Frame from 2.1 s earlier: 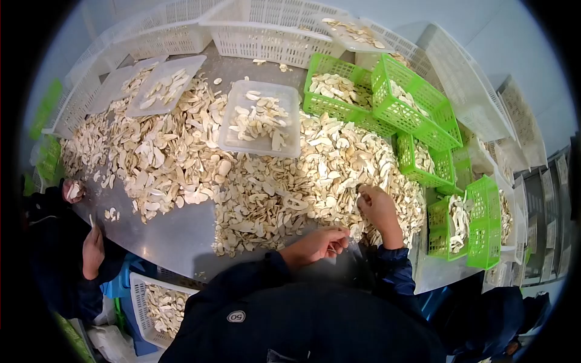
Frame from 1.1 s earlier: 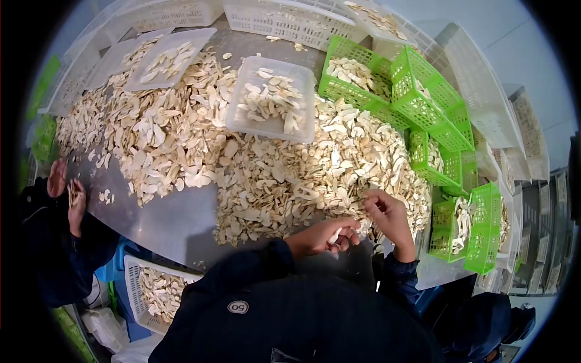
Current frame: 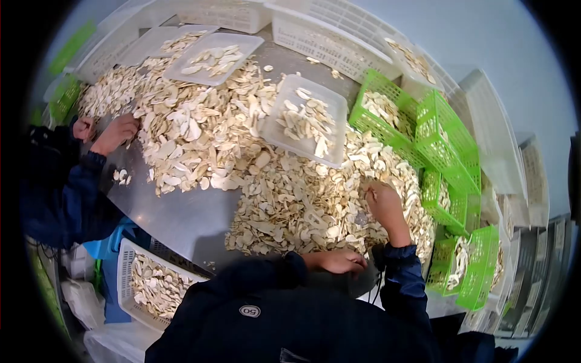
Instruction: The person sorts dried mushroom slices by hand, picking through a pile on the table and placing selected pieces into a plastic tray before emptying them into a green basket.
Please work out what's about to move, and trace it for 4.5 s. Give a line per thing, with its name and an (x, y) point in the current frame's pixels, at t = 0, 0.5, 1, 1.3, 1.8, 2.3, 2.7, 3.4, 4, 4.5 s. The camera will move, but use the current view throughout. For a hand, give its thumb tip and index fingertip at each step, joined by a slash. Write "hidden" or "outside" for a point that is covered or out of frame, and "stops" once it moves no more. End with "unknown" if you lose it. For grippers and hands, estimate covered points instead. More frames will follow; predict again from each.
clear plastic tray of mushroom slices: (305, 120) (308, 119) (305, 116) (294, 113) (306, 90) (291, 92) stops
left hand: (363, 271)/(366, 270) (357, 258)/(366, 260) (364, 258)/(366, 264) (364, 256)/(373, 259) (343, 223)/(355, 221) (341, 220)/(353, 218) (342, 220)/(354, 219) (351, 227)/(360, 227) (367, 248)/(364, 256) (366, 244)/(367, 249)
right hand: (368, 194)/(367, 190) (349, 153)/(347, 139) (342, 130)/(343, 120) (331, 126)/(329, 114) (340, 105)/(348, 91) (323, 117)/(330, 106) (323, 143)/(335, 140) (362, 182)/(371, 172) (381, 200)/(384, 192) (393, 191)/(396, 193)

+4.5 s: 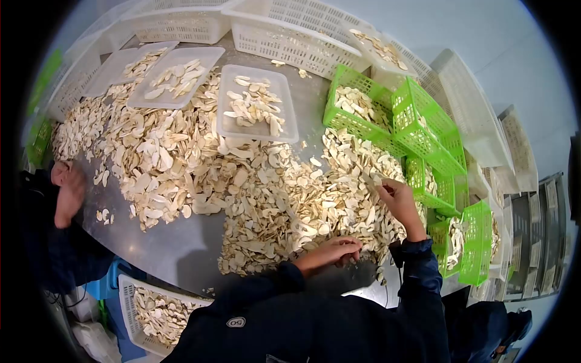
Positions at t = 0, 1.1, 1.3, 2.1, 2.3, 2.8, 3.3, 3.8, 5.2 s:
handful of dried mushroom slices: hidden (346, 254) (348, 254) (349, 261) (349, 262) (349, 266) (347, 263) (346, 254) (341, 255)
left hand: (359, 246)/(362, 250) (358, 242)/(357, 251) (358, 240)/(356, 246) (364, 285)/(347, 293) (364, 281)/(346, 291) (361, 257)/(361, 263) (362, 249)/(364, 258) (353, 235)/(363, 246) (355, 241)/(358, 242)
right hand: (378, 188)/(381, 189) (377, 214)/(379, 219) (375, 225)/(374, 228) (360, 246)/(359, 236) (350, 250)/(353, 235) (374, 233)/(374, 229) (353, 225)/(361, 207) (367, 231)/(365, 232) (365, 221)/(366, 215)

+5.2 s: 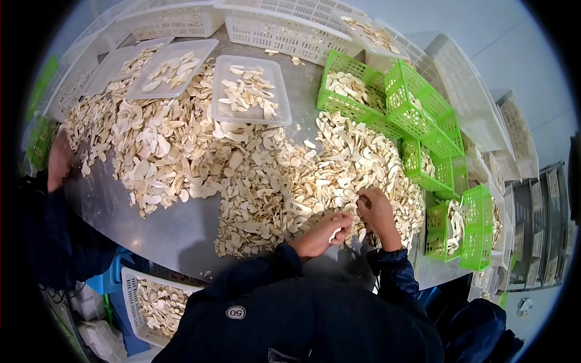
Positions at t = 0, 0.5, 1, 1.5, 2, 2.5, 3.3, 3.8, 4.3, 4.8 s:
handful of dried mushroom slices: (336, 234) (337, 232) (338, 232) (338, 227) (339, 225) (339, 221) (335, 219) (344, 213) (338, 220) (351, 208)
left hand: (350, 220)/(353, 222) (349, 215)/(353, 218) (348, 215)/(356, 217) (336, 204)/(352, 213) (334, 204)/(351, 209) (333, 201)/(349, 205) (336, 207)/(349, 215) (341, 205)/(351, 212) (332, 214)/(343, 231) (338, 198)/(348, 198)
right hand: (361, 201)/(361, 195) (363, 211)/(364, 209) (368, 187)/(368, 179) (357, 176)/(362, 171) (366, 170)/(367, 167) (361, 174)/(360, 174) (342, 165)/(344, 156) (337, 159)/(333, 149) (350, 175)/(350, 164) (350, 189)/(352, 179)

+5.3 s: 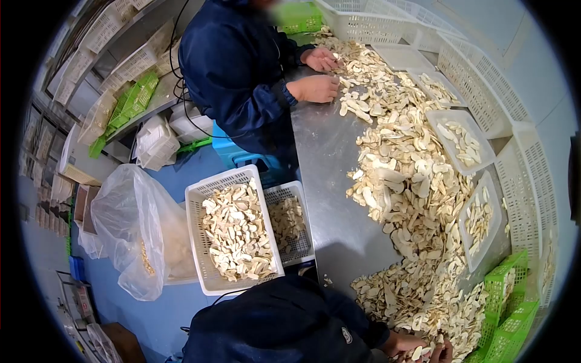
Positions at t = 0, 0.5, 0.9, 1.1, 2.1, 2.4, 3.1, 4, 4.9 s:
left hand: (426, 347)/(423, 356) (427, 346)/(421, 354) (427, 346)/(421, 354) (427, 345)/(422, 353) (425, 342)/(425, 356) (425, 344)/(426, 356) (423, 346)/(425, 357) (423, 347)/(424, 358) (416, 350)/(427, 340)
right hand: (441, 345)/(446, 339) (437, 344)/(441, 341) (442, 344)/(445, 340) (442, 345)/(443, 342) (433, 356)/(436, 351) (452, 338)/(456, 334) (459, 336)/(456, 335) (459, 321)/(464, 318) (454, 313)/(459, 301)

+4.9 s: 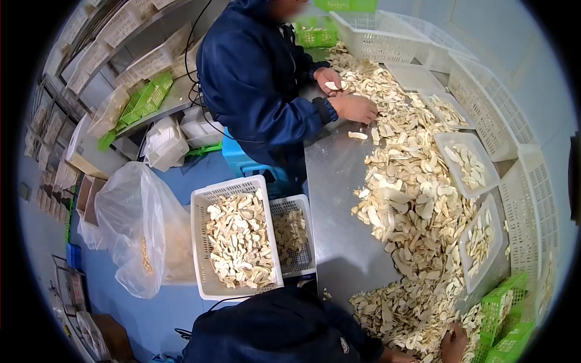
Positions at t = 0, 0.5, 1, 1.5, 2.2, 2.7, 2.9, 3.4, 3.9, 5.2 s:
handful of dried mushroom slices: hidden hidden outside outside outside (464, 319) (489, 247) hidden hidden hidden
left hand: outside/(420, 358) outside/(421, 359) outside/(421, 357) outside outside/(421, 359) (482, 294)/(487, 303) (492, 256)/(501, 275) outside outside outside
right hand: (449, 332)/(455, 321) (454, 332)/(456, 329) (459, 344)/(454, 341) outside outside outside outside outside (433, 359)/(438, 356) (428, 350)/(436, 345)

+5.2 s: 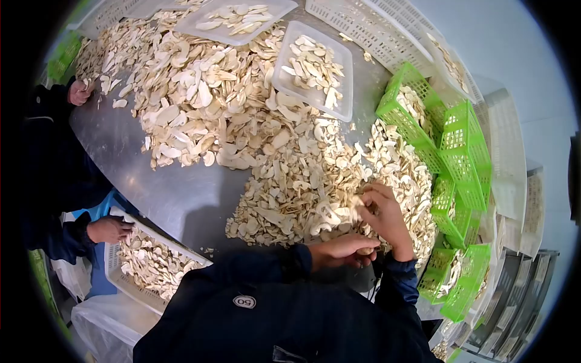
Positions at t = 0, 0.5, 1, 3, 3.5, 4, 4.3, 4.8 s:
small bunch of dried mushroom slices: hidden (365, 256) (365, 249) hidden hidden hidden (365, 251) (373, 241)
left hand: (377, 242)/(374, 255) (376, 246)/(375, 256) (374, 238)/(378, 243) unknown
right hand: (361, 208)/(363, 196) (368, 184)/(368, 165) (387, 193)/(387, 191) unknown

